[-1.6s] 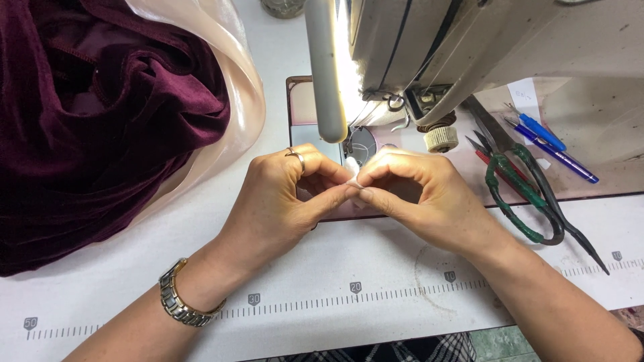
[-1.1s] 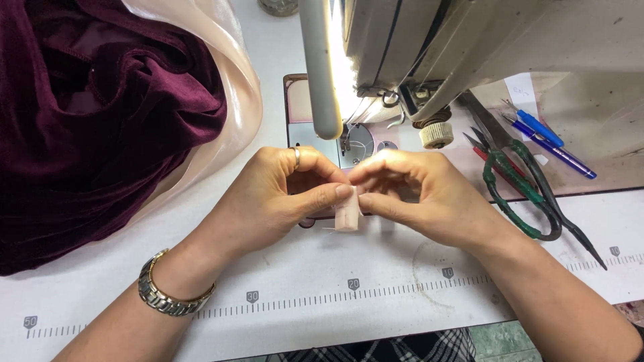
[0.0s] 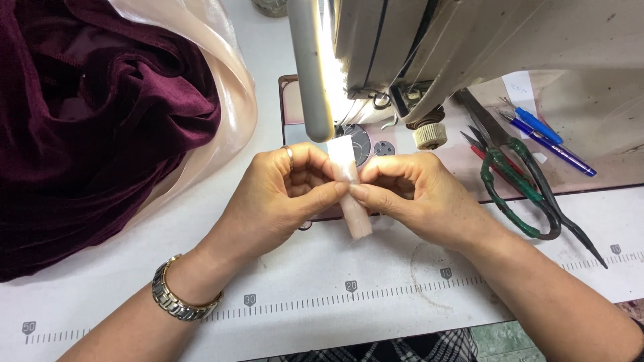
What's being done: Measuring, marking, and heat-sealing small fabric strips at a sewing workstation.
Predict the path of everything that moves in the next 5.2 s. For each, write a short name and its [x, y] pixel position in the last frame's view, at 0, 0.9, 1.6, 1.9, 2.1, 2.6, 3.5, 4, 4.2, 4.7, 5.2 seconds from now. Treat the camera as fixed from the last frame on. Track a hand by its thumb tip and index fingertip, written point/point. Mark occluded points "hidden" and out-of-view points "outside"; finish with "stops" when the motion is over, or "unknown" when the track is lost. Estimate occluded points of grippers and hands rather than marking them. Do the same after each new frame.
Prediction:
small pale pink fabric strip: [348, 187] [348, 189] [350, 191] [350, 193] [349, 193] [352, 200] [351, 174] [351, 176] [351, 174] [350, 182] [347, 190]
left hand: [348, 187]/[341, 185] [345, 178]/[344, 170] [347, 189]/[354, 183] [357, 202]/[350, 188] [355, 200]/[351, 193] [355, 201]/[352, 199] [343, 174]/[338, 178] [344, 172]/[335, 180] [343, 173]/[334, 179] [350, 183]/[342, 186] [351, 192]/[346, 188]
right hand: [353, 191]/[360, 205] [353, 200]/[351, 196] [357, 195]/[361, 195] [352, 200]/[362, 206] [353, 201]/[360, 208] [351, 202]/[360, 210] [356, 186]/[369, 192] [356, 182]/[366, 175] [356, 181]/[355, 172] [357, 185]/[353, 180] [354, 193]/[351, 193]

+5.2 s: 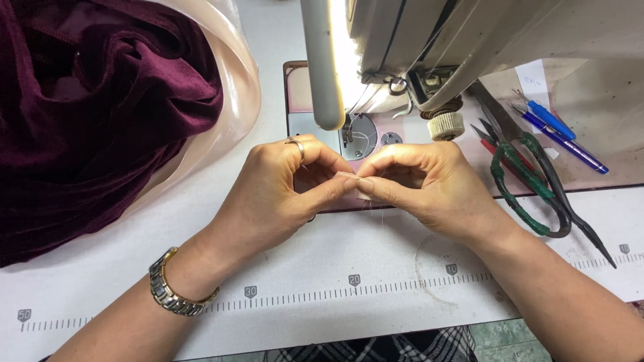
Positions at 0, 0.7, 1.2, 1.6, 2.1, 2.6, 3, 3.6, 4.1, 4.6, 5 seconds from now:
small pale pink fabric strip: [353, 181] [349, 182] [355, 173] [354, 169] [351, 170] [345, 161] [345, 159] [350, 158] [356, 153] [347, 151] [338, 156]
left hand: [358, 183]/[353, 179] [341, 173]/[340, 180] [343, 168]/[342, 174] [343, 164]/[340, 170] [344, 162]/[338, 170] [331, 156]/[334, 162] [331, 157]/[324, 152] [343, 165]/[340, 174] [335, 167]/[341, 162] [334, 172]/[342, 164] [305, 139]/[328, 132]
right hand: [360, 184]/[357, 185] [464, 126]/[454, 118] [352, 191]/[350, 157] [354, 171]/[355, 171] [359, 165]/[359, 166] [357, 155]/[359, 158] [358, 161]/[356, 157] [359, 158]/[359, 155] [382, 149]/[368, 148] [350, 151]/[358, 157] [349, 152]/[358, 157]

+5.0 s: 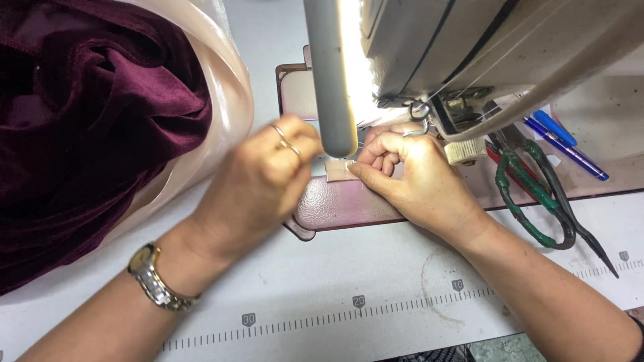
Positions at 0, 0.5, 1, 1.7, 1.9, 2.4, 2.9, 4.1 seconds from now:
small pale pink fabric strip: [340, 170] [349, 170] [351, 169] [351, 162] [352, 158] [353, 158] [354, 161] [358, 156]
left hand: [307, 157]/[332, 149] [340, 182]/[343, 179] [342, 189]/[342, 187] [341, 183]/[347, 166] [339, 177]/[350, 158] stops
right hand: [351, 166]/[361, 171] [353, 167]/[360, 171] [360, 166]/[363, 165] [381, 181]/[357, 168] [380, 178]/[355, 162] [383, 178]/[357, 161] [388, 182]/[359, 162] [389, 175]/[364, 158]

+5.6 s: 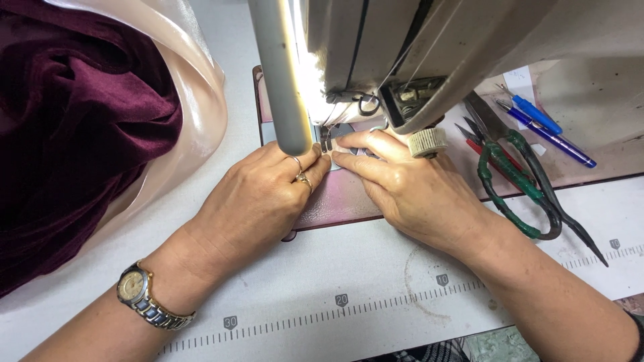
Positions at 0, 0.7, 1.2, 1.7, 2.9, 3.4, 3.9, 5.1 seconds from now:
left hand: [310, 175]/[329, 155] [310, 172]/[322, 163] [280, 177]/[302, 155] [268, 162]/[286, 143] [320, 167]/[320, 165] [321, 170]/[317, 174] [324, 168]/[314, 179] [324, 161]/[322, 169]
right hand: [368, 173]/[335, 158] [390, 173]/[360, 159] outside outside unknown

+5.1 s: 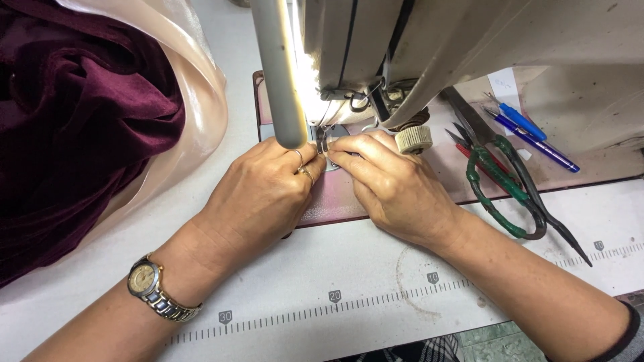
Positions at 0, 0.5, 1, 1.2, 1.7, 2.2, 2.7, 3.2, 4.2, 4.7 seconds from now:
small pale pink fabric strip: [326, 153] [325, 153] [324, 145] [325, 144] [328, 142] [326, 141] [324, 135] [326, 136] [316, 139] [319, 140]
left hand: [316, 162]/[314, 170] [314, 160]/[311, 168] [311, 157]/[310, 162] [311, 156]/[310, 160] [306, 164]/[316, 150] [303, 165]/[314, 149] [300, 160]/[311, 144] [302, 164]/[312, 143] [289, 156]/[306, 143] [294, 146]/[303, 141]
right hand: [360, 169]/[330, 152] [359, 168]/[329, 153] [356, 169]/[329, 151] [355, 168]/[329, 151] [399, 173]/[379, 154] outside outside/[633, 152] outside outside outside

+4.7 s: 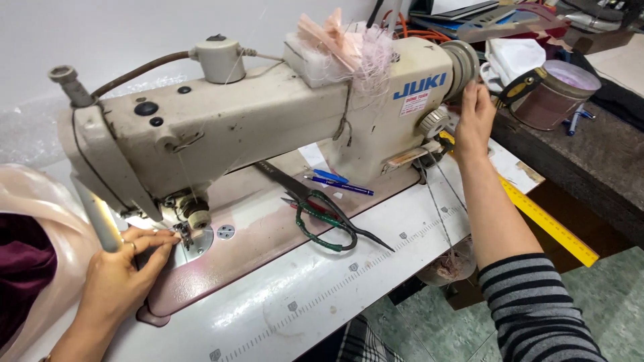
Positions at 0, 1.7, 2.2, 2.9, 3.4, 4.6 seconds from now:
small pale pink fabric strip: [188, 236] [187, 233] hidden hidden hidden [99, 303]
large green-handled scissors: [313, 202] [313, 202] [320, 204] [535, 186] [479, 146] hidden
red thread snips: [307, 206] [307, 206] [307, 206] [307, 206] [307, 206] [181, 316]
left hand: [167, 248]/[176, 241] [176, 237]/[163, 241] [177, 246]/[170, 244] [171, 246]/[174, 246] [173, 247]/[165, 250] [106, 316]/[100, 312]
right hand: [475, 75]/[467, 90] [415, 159]/[400, 148] [351, 232]/[333, 193] [546, 211]/[562, 188] [482, 154]/[493, 145] [155, 295]/[134, 326]

